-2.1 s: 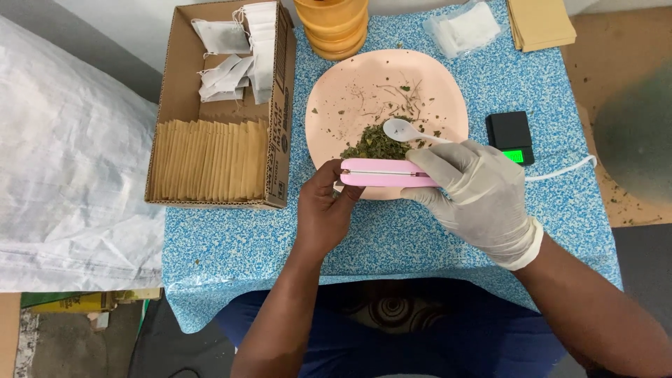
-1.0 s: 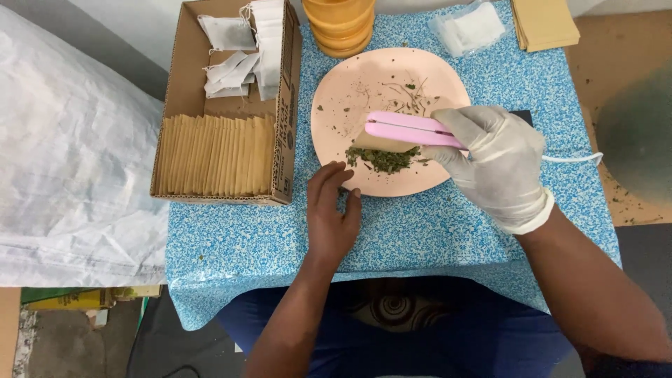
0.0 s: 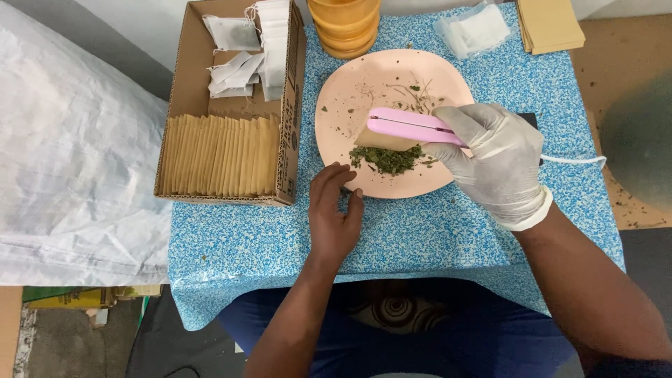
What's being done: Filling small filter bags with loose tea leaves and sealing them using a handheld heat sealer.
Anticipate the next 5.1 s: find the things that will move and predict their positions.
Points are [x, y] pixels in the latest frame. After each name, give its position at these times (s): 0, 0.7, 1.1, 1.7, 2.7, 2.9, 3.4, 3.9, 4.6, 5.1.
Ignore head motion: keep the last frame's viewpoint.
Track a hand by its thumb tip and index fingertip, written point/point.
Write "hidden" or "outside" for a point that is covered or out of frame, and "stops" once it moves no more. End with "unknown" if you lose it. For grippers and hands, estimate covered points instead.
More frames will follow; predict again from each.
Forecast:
left hand: [356, 191]/[354, 174] [356, 192]/[353, 174] [355, 191]/[353, 175] [355, 192]/[353, 174] [356, 191]/[354, 174] [356, 191]/[353, 173] [357, 177]/[350, 154] [382, 135]/[379, 107] [381, 131]/[384, 119] [377, 132]/[377, 119]

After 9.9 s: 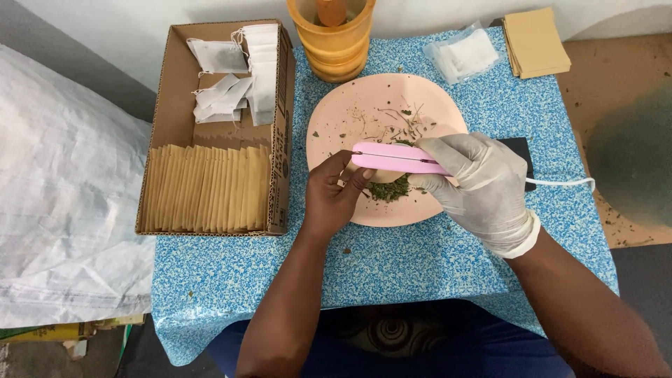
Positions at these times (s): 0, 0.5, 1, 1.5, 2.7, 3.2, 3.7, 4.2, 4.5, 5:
pink handheld heat sealer: [402, 159] [402, 159] [528, 70] [515, 109] [519, 100] stops
brown paper sachet: [382, 175] [381, 176] [375, 164] [364, 162] [378, 165] [342, 138] [195, 180] [214, 180] [223, 183] [229, 180]
left hand: [369, 162]/[373, 159] [368, 163]/[373, 156] [364, 167]/[342, 187] [356, 162]/[353, 157] [358, 140]/[362, 107] [308, 127]/[318, 107] [181, 205]/[164, 197] [210, 206]/[199, 202] [219, 209]/[213, 196] [225, 200]/[219, 189]
right hand: [407, 171]/[420, 142] [408, 170]/[419, 142] [534, 98]/[542, 71] [527, 123]/[544, 98] [400, 173]/[404, 148] [425, 139]/[429, 114] [428, 164]/[416, 152] [422, 163]/[420, 145] [427, 165]/[418, 149] [426, 168]/[421, 149]

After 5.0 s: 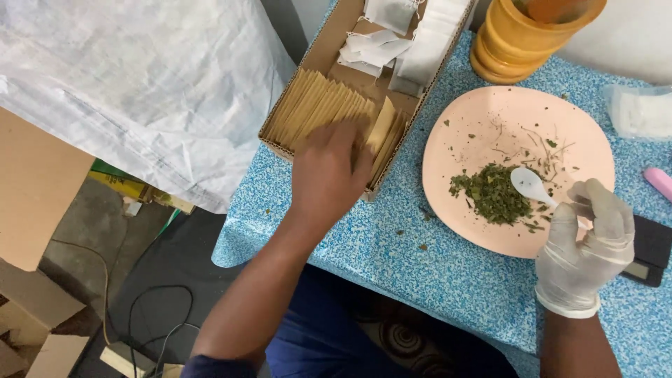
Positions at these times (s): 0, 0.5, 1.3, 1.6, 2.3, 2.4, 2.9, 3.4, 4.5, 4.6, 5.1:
brown paper sachet: [379, 126] [391, 112] [395, 121] [392, 119] [393, 123] [392, 122] [393, 120] hidden hidden hidden hidden
left hand: [364, 143]/[366, 130] [378, 129]/[391, 106] [373, 133]/[394, 111] [370, 141]/[385, 128] [377, 144]/[377, 154] [376, 144]/[377, 153] [388, 139]/[385, 142] [374, 14]/[374, 26] [398, 74]/[432, 32] [397, 67]/[427, 41] [428, 39]/[427, 33]

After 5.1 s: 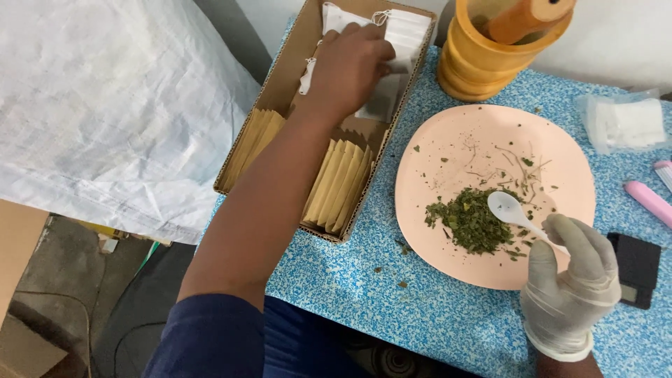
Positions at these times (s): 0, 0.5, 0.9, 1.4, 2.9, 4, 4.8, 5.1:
white drawstring filter bag: [391, 69] [389, 19] [455, 181] [496, 229] [516, 242] [484, 211] [482, 225] [484, 226]
left hand: [389, 66]/[387, 59] [385, 31]/[360, 35] [449, 195]/[430, 178] [487, 232]/[477, 230] [511, 238]/[520, 200] [472, 214]/[462, 216] [470, 228]/[461, 232] [472, 226]/[461, 234]
right hand: [541, 235]/[557, 223] [551, 237]/[565, 230] [525, 241]/[540, 225] [509, 239]/[520, 219] [536, 240]/[560, 210] [671, 280]/outside outside outside

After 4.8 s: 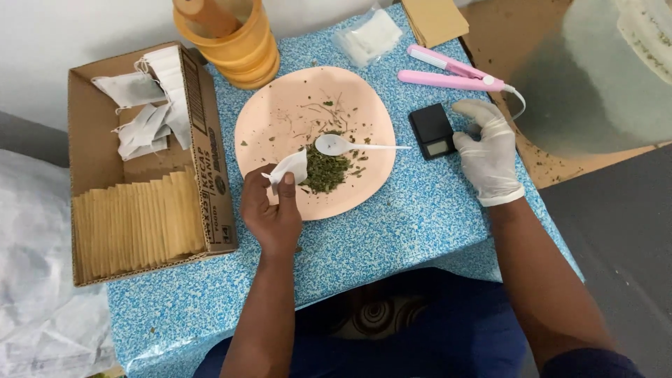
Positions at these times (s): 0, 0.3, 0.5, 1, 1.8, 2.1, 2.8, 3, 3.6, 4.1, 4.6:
white drawstring filter bag: [290, 169] [289, 169] [289, 169] [290, 170] [291, 171] [291, 171] [291, 171] [291, 170] [291, 171] [304, 171] [352, 175]
left hand: [282, 177]/[280, 184] [280, 175]/[279, 186] [281, 176]/[280, 184] [280, 177]/[279, 187] [280, 178]/[280, 186] [282, 176]/[281, 185] [281, 176]/[280, 183] [282, 177]/[281, 185] [281, 177]/[280, 183] [297, 175]/[297, 177] [345, 180]/[344, 178]
right hand: [459, 132]/[453, 103] [454, 135]/[452, 104] [453, 135]/[449, 104] [469, 121]/[468, 96] [469, 122]/[468, 99] [469, 121]/[468, 98] [468, 121]/[467, 100] [469, 120]/[468, 99] [468, 120]/[468, 98] [450, 129]/[446, 107] [358, 194]/[365, 163]

